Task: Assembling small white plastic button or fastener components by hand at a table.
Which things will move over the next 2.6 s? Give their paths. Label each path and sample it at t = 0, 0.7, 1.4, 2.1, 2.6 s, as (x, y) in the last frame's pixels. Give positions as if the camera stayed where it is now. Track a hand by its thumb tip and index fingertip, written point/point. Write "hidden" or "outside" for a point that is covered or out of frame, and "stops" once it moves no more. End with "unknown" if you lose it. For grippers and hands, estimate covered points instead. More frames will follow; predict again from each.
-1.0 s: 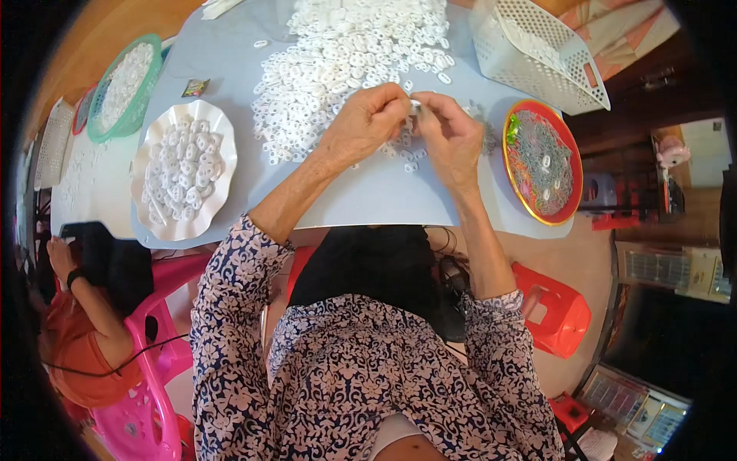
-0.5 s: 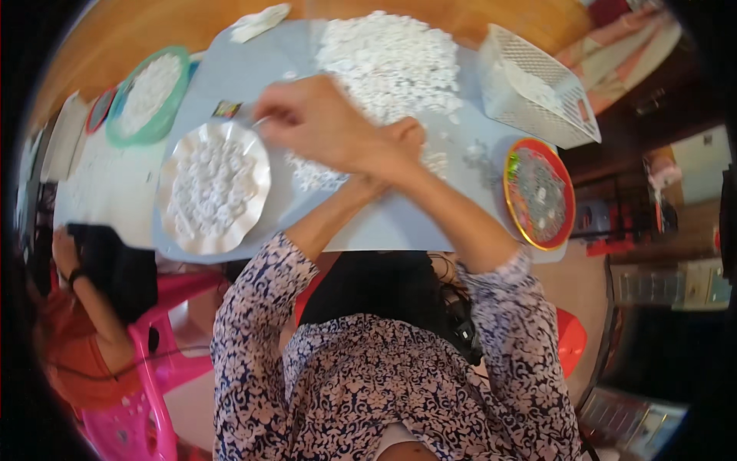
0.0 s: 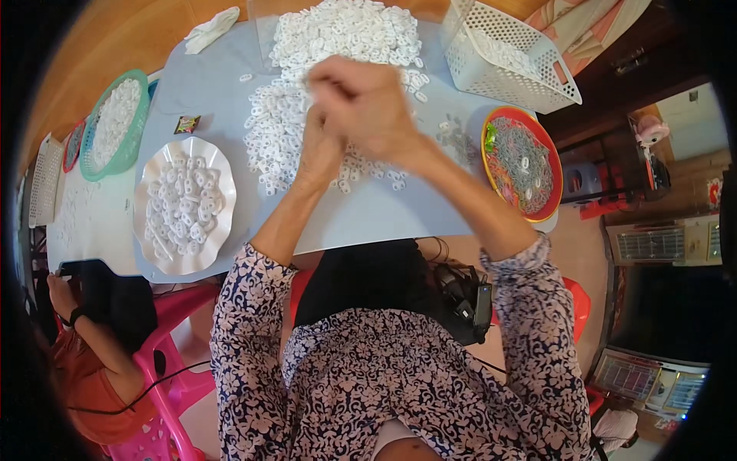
white oval plastic fastener piece: hidden hidden (380, 104) (389, 121) (379, 125)
small metal pin: hidden hidden (408, 117) (409, 127) (387, 118)
left hand: (342, 96)/(358, 106) (364, 102)/(370, 120) (374, 100)/(373, 102) (382, 128)/(384, 121) (377, 129)/(384, 140)
right hand: (316, 88)/(313, 86) (424, 112)/(426, 113) (414, 124)/(420, 118) (415, 130)/(419, 124) (389, 117)/(384, 108)

